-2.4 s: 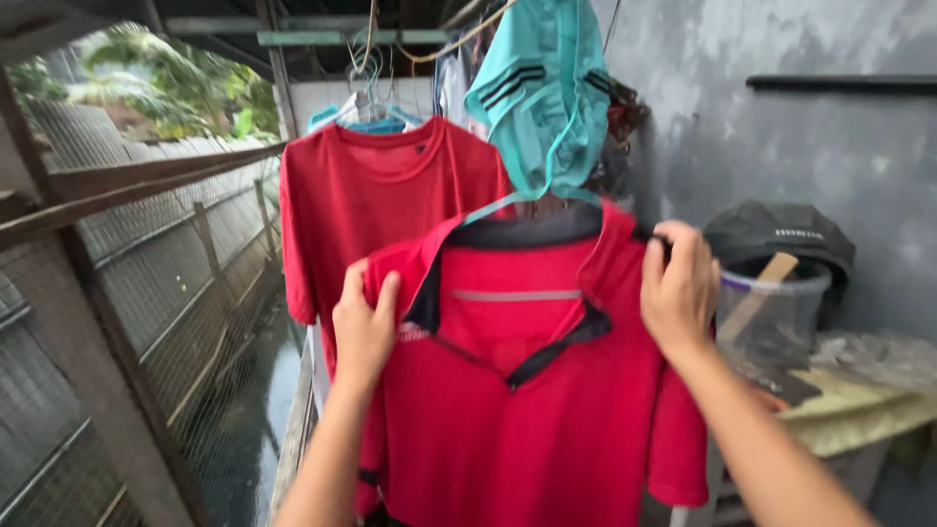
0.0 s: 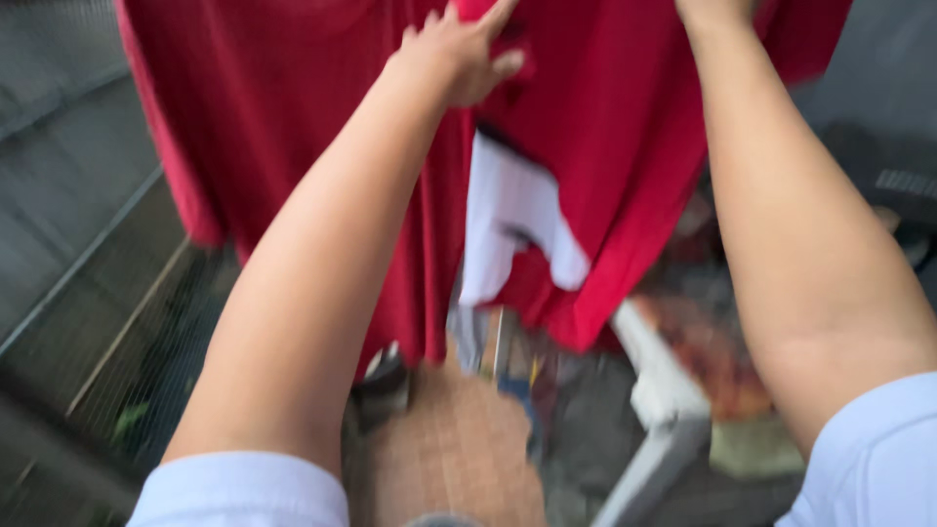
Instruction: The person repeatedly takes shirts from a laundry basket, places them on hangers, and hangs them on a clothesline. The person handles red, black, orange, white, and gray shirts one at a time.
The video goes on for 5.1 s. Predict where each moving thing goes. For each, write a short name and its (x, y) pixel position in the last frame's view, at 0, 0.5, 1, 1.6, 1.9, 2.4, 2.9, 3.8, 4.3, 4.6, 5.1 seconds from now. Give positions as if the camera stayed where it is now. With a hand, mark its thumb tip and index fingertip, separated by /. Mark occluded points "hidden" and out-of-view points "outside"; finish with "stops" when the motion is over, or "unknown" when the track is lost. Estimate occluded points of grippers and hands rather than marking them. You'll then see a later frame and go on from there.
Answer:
red polo shirt with dark collar: (615, 124) (516, 334) stops
left hand: (512, 57)/outside (490, 357)/(499, 313) outside outside outside outside outside outside outside outside outside

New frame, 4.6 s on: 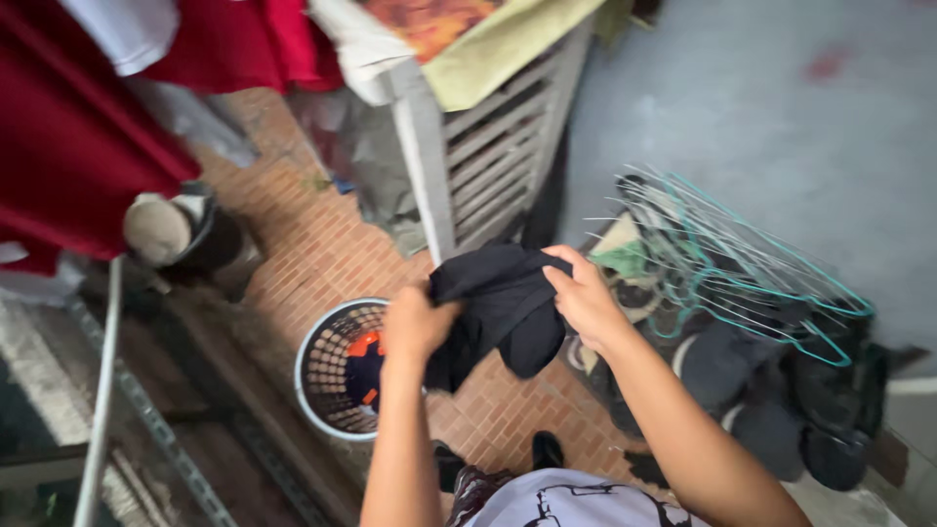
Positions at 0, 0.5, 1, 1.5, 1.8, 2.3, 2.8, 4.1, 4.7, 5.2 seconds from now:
black garment: (495, 307) (472, 323) (435, 317) (445, 303) (431, 322) (435, 308) (430, 315) (437, 317) (442, 301) (415, 312)
white wire hanger: hidden hidden hidden hidden (670, 211) hidden hidden (646, 253) (617, 237) (503, 217)
left hand: (458, 301)/(433, 291) (453, 266)/(449, 275) (445, 233)/(420, 270) (442, 232)/(416, 270) (442, 236)/(416, 270) (442, 240)/(414, 272) (441, 241)/(414, 271) (453, 258)/(425, 281) (445, 238)/(417, 253) (408, 230)/(386, 250)
right hand: (541, 272)/(532, 261) (533, 308)/(527, 286) (619, 276)/(600, 265) (619, 272)/(596, 256) (623, 259)/(613, 245) (643, 246)/(630, 240) (645, 252)/(633, 252) (622, 239)/(629, 225) (575, 244)/(589, 239) (524, 200)/(517, 234)

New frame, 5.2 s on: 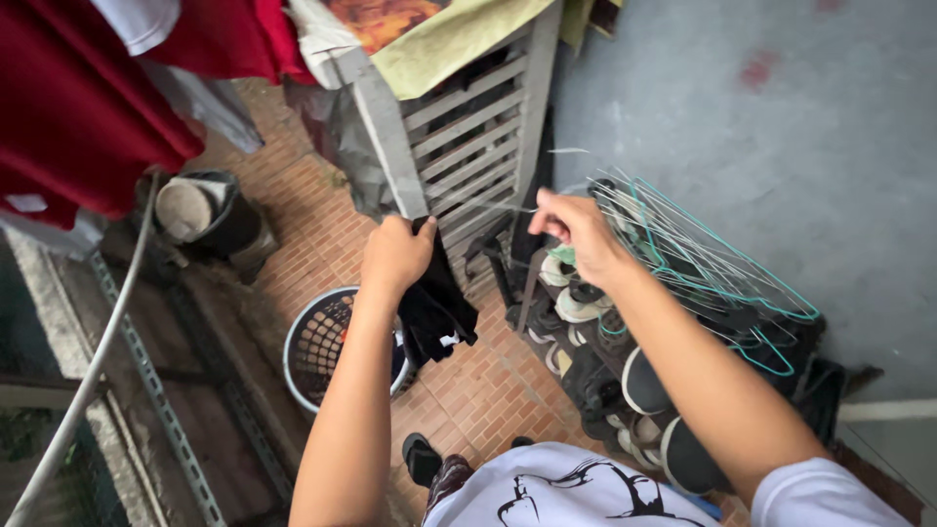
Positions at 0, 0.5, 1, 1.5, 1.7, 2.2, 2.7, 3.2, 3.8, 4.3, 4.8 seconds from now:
black garment: (436, 300) (404, 304) (401, 295) (420, 269) (446, 271) (406, 312) (378, 327) (358, 310) (358, 327) (399, 321) (384, 189)
white wire hanger: (527, 209) (495, 239) (451, 226) (445, 199) (442, 211) (371, 236) (346, 269) (305, 278) (310, 308) (352, 291) outside
left hand: (433, 219)/(412, 238) (409, 237)/(414, 241) (292, 291)/(302, 258) (294, 285)/(298, 269) (368, 293)/(356, 268) (406, 226)/(370, 252) (351, 238)/(318, 264) (330, 235)/(298, 283) (304, 249)/(267, 291) (291, 271)/(275, 278) (100, 139)/(39, 66)
right hand: (549, 193)/(541, 227) (498, 192)/(516, 229) (456, 179)/(474, 197) (433, 169)/(459, 182) (417, 177)/(448, 190) (384, 188)/(394, 204) (468, 191)/(471, 194) (458, 206)/(444, 190) (515, 218)/(513, 215) (476, 225)/(470, 213) outside

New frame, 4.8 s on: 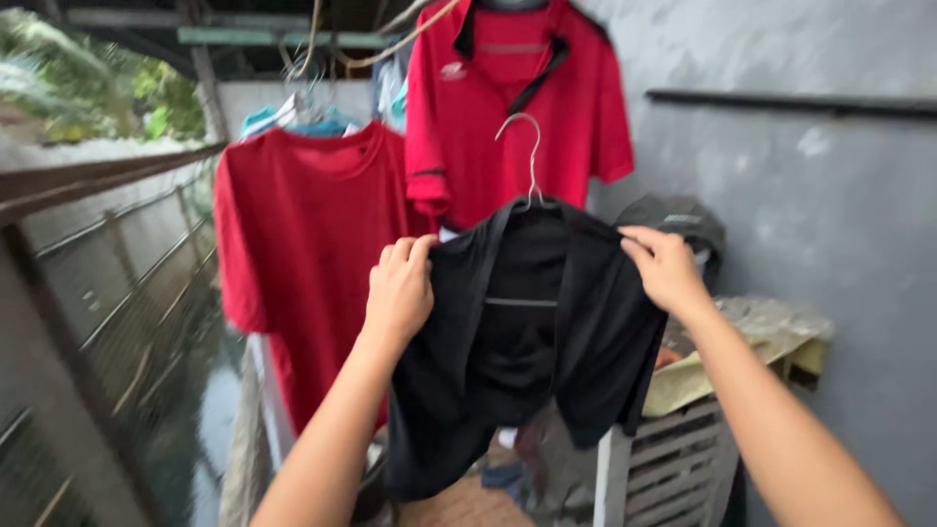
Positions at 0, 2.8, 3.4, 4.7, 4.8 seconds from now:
left hand: (427, 265)/(432, 237) (499, 316)/(506, 289) outside outside outside
right hand: (625, 244)/(621, 233) (517, 298)/(519, 282) outside outside outside

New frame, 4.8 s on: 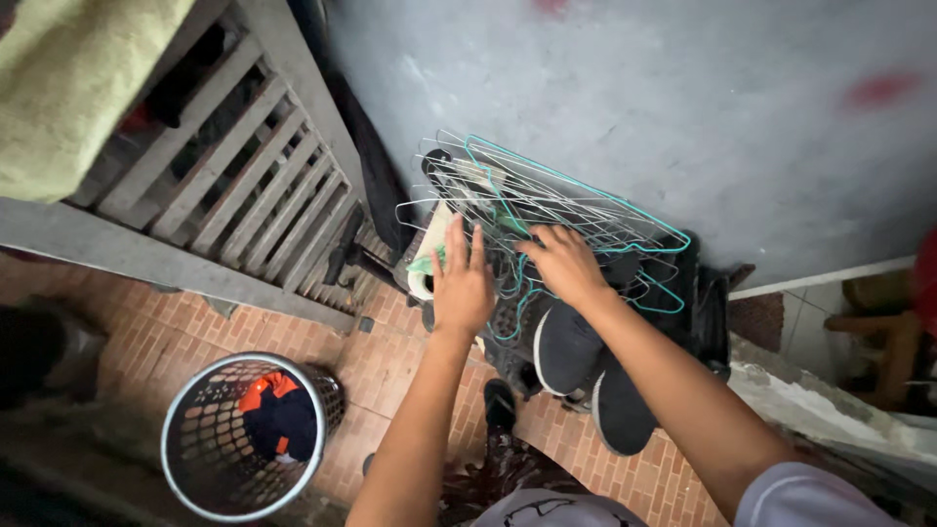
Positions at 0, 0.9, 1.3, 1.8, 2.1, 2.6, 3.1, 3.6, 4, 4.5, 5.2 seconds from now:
white wire hanger: hidden (532, 234) (494, 250) (434, 292) (429, 288) (429, 292) (439, 310) (484, 276) (505, 293) (427, 290) (285, 229)
navy shirt with orange collar: (278, 416) (278, 416) (278, 416) (278, 416) (278, 416) (278, 416) (278, 416) (278, 416) (413, 420) outside (253, 452)
left hand: (488, 269)/(474, 226) (490, 253)/(467, 207) (384, 241)/(341, 235) (348, 326)/(359, 319) (358, 335)/(349, 329) (436, 354)/(399, 357) (464, 371)/(423, 356) (457, 351)/(428, 337) (506, 334)/(485, 340) (480, 344)/(468, 337) (309, 338)/(329, 333)
right hand: (541, 259)/(520, 247) (563, 240)/(537, 213) (507, 259)/(489, 237) (441, 256)/(451, 275) (440, 267)/(441, 283) (462, 299)/(435, 295) (482, 300)/(449, 325) (544, 272)/(511, 285) (554, 293)/(521, 304) (458, 310)/(462, 313) (360, 262)/(366, 233)

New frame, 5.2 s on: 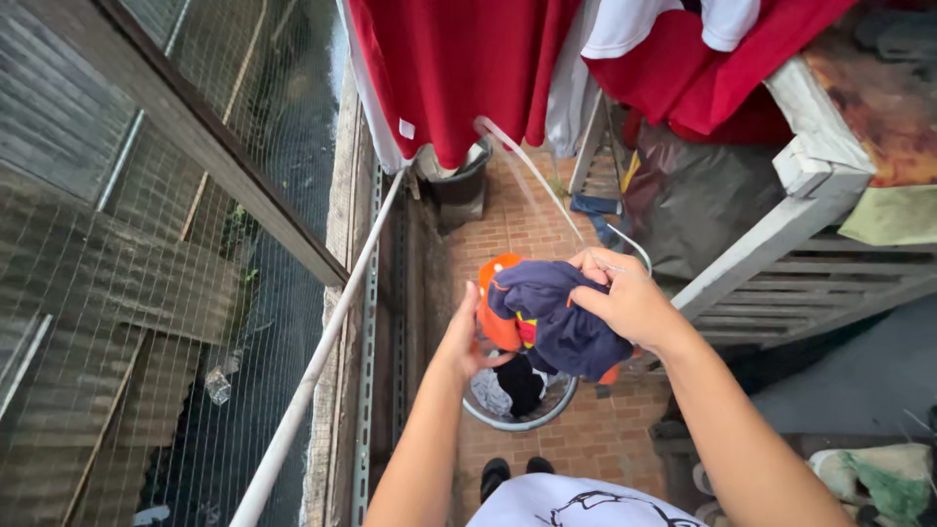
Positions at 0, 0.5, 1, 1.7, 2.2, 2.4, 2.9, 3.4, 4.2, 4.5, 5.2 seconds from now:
white wire hanger: (571, 234) (576, 277) (501, 227) (650, 216) (586, 252) (569, 239) (536, 234) (476, 228) (475, 242) (467, 243) (423, 230)
navy shirt with orange collar: (553, 319) (521, 340) (495, 332) (501, 326) (510, 291) (498, 291) (472, 299) (486, 306) (478, 340) (479, 328) (452, 308)
left hand: (475, 292)/(481, 303) (484, 264)/(489, 256) (516, 265)/(523, 253) (493, 242)/(491, 254) (508, 220)/(517, 236) (434, 219)/(433, 230) (403, 228)/(380, 231) (513, 262)/(480, 241) (516, 247)/(487, 263) (497, 245)/(474, 259) (463, 215)/(444, 234)
right hand: (577, 297)/(605, 289) (567, 303)/(604, 312) (521, 292)/(553, 275) (656, 200)/(640, 223) (605, 241)/(609, 257) (592, 225)/(598, 240) (522, 215)/(525, 218) (470, 211)/(492, 220) (525, 256)/(531, 278) (555, 202)/(552, 207) (572, 237)/(545, 259)

